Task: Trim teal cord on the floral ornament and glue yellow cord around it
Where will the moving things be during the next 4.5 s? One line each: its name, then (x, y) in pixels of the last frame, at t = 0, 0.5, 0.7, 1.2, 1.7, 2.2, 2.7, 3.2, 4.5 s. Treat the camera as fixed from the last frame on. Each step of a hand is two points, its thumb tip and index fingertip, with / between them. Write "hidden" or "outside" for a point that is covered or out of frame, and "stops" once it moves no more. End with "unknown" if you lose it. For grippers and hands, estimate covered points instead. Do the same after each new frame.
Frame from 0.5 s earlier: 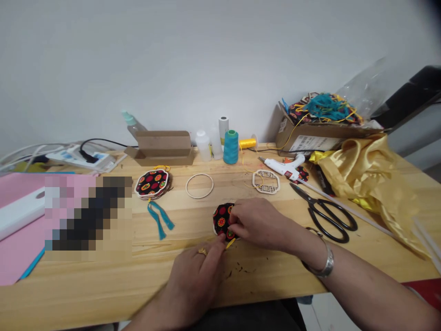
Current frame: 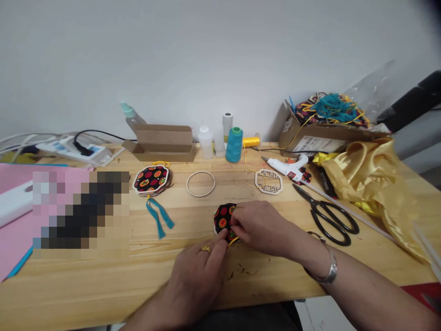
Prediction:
black floral fabric piece: (225, 221) (231, 222) (231, 222) (231, 222) (231, 222) (231, 222) (230, 222) (228, 207) (224, 196)
teal tassel with yellow cord loop: (233, 241) (232, 241) (232, 240) (228, 240) (222, 235) (221, 234) (219, 231) (212, 225) (222, 212)
left hand: (215, 253)/(229, 238) (213, 255)/(227, 242) (213, 255)/(226, 241) (213, 253)/(224, 238) (211, 252)/(217, 239) (212, 250)/(217, 238) (212, 245)/(215, 236) (207, 238)/(212, 233) (222, 212)/(226, 223)
right hand: (236, 223)/(239, 228) (263, 180)/(263, 187) (277, 165)/(272, 164) (243, 196)/(237, 196) (277, 167)/(265, 155) (258, 179)/(247, 174) (241, 238)/(223, 199) (234, 223)/(223, 190) (225, 208)/(224, 212)

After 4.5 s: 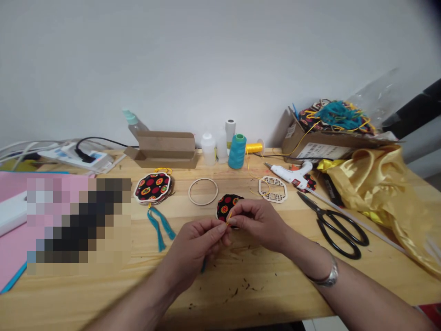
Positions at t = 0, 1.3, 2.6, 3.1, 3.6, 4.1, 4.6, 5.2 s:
teal tassel with yellow cord loop: (227, 223) (228, 226) (218, 215) (216, 214) (216, 212) (218, 210) (215, 211) (232, 233)
left hand: (227, 224)/(231, 236) (227, 224)/(229, 231) (218, 218)/(216, 225) (216, 216)/(215, 221) (214, 215)/(216, 216) (216, 216)/(217, 216) (215, 215)/(216, 218) (225, 243)/(234, 235)
right hand: (230, 219)/(229, 224) (230, 217)/(234, 225) (232, 222)/(231, 223) (233, 224)/(233, 226) (245, 206)/(243, 209) (232, 227)/(232, 226) (233, 222)/(232, 224) (238, 215)/(239, 221)

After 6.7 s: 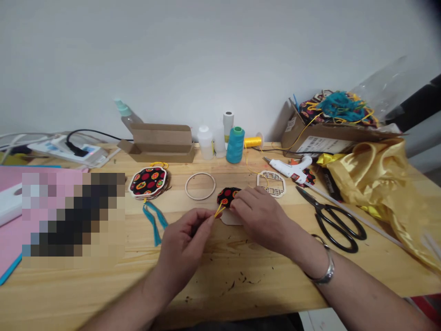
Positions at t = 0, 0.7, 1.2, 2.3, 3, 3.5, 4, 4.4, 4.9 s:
black floral fabric piece: (229, 198) (233, 204) (233, 204) (234, 204) (232, 207) stops
teal tassel with yellow cord loop: (219, 211) (213, 195) (213, 199) stops
left hand: (214, 220)/(218, 220) (216, 199)/(213, 200) (214, 201)/(212, 206) stops
right hand: (236, 208)/(235, 211) (251, 191)/(247, 194) (246, 193)/(247, 196) (250, 197)/(249, 202) (236, 224)/(228, 196) (238, 223)/(226, 199) (241, 221)/(226, 204) (241, 221)/(228, 208) (240, 220)/(227, 211)

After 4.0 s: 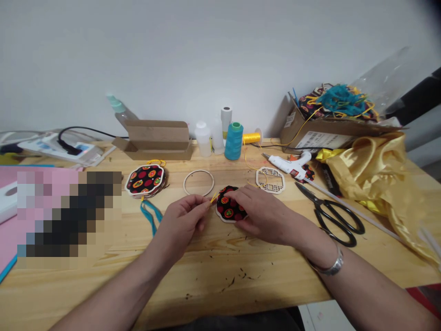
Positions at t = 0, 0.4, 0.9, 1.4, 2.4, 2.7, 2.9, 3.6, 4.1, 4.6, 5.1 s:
teal tassel with yellow cord loop: (213, 199) (213, 199) (213, 199) (213, 198) (225, 217) (228, 216) (225, 220) (225, 222) (226, 223) (226, 219) (228, 217)
left hand: (214, 202)/(213, 206) (213, 202)/(212, 206) (212, 202)/(212, 206) (213, 200)/(213, 204) (218, 222)/(226, 225) (217, 220)/(226, 221) (216, 224)/(225, 228) (216, 224)/(223, 227) (216, 225)/(224, 226) (215, 222)/(225, 221) (218, 225)/(228, 226)
right hand: (240, 218)/(225, 201) (240, 218)/(227, 205) (239, 217)/(226, 208) (241, 213)/(224, 203) (242, 212)/(234, 207) (241, 212)/(234, 208) (235, 215)/(233, 213) (235, 213)/(233, 216) (233, 213)/(231, 216) (234, 217)/(233, 219) (227, 224)/(217, 195)

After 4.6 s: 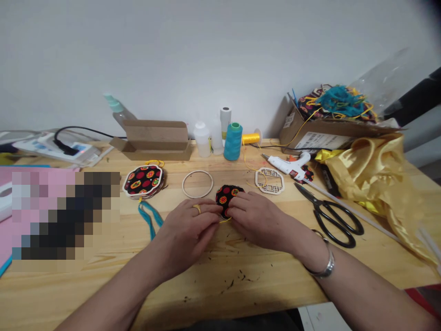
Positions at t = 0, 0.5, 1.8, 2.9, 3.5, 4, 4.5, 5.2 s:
black floral fabric piece: (227, 198) (227, 212) (232, 194) (231, 201) stops
teal tassel with yellow cord loop: (225, 221) (227, 219) (229, 208) stops
left hand: (214, 224)/(224, 222) (217, 226)/(227, 227) (219, 216)/(229, 212) (215, 215)/(223, 212) stops
right hand: (233, 218)/(232, 220) (226, 225)/(215, 197) (225, 255)/(221, 203) (288, 155)/(289, 162) (264, 139)/(267, 150) (228, 127)/(219, 123) (265, 184)/(263, 188) (241, 96)/(229, 103)

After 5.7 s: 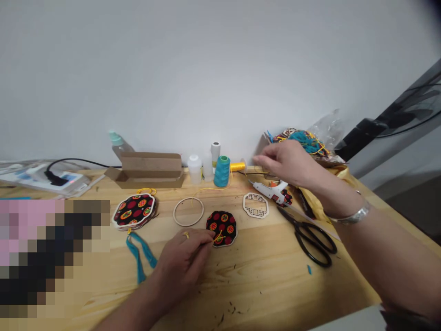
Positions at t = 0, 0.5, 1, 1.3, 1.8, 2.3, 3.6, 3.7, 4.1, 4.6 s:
white hot glue gun: (273, 192) (273, 192) (272, 194) (286, 174) (304, 145) (337, 108) (258, 240) stops
left hand: (208, 247)/(216, 241) (207, 245)/(215, 239) (207, 244)/(214, 239) (208, 244)/(215, 241) (209, 244)/(216, 239) (208, 244)/(215, 240) (213, 239)/(218, 238) stops
right hand: (257, 159)/(263, 169) (278, 196)/(265, 189) (277, 194)/(267, 192) (285, 187)/(278, 183) (302, 150)/(286, 148) (348, 114)/(313, 115) (259, 254)/(264, 248) (258, 255)/(264, 250) unknown

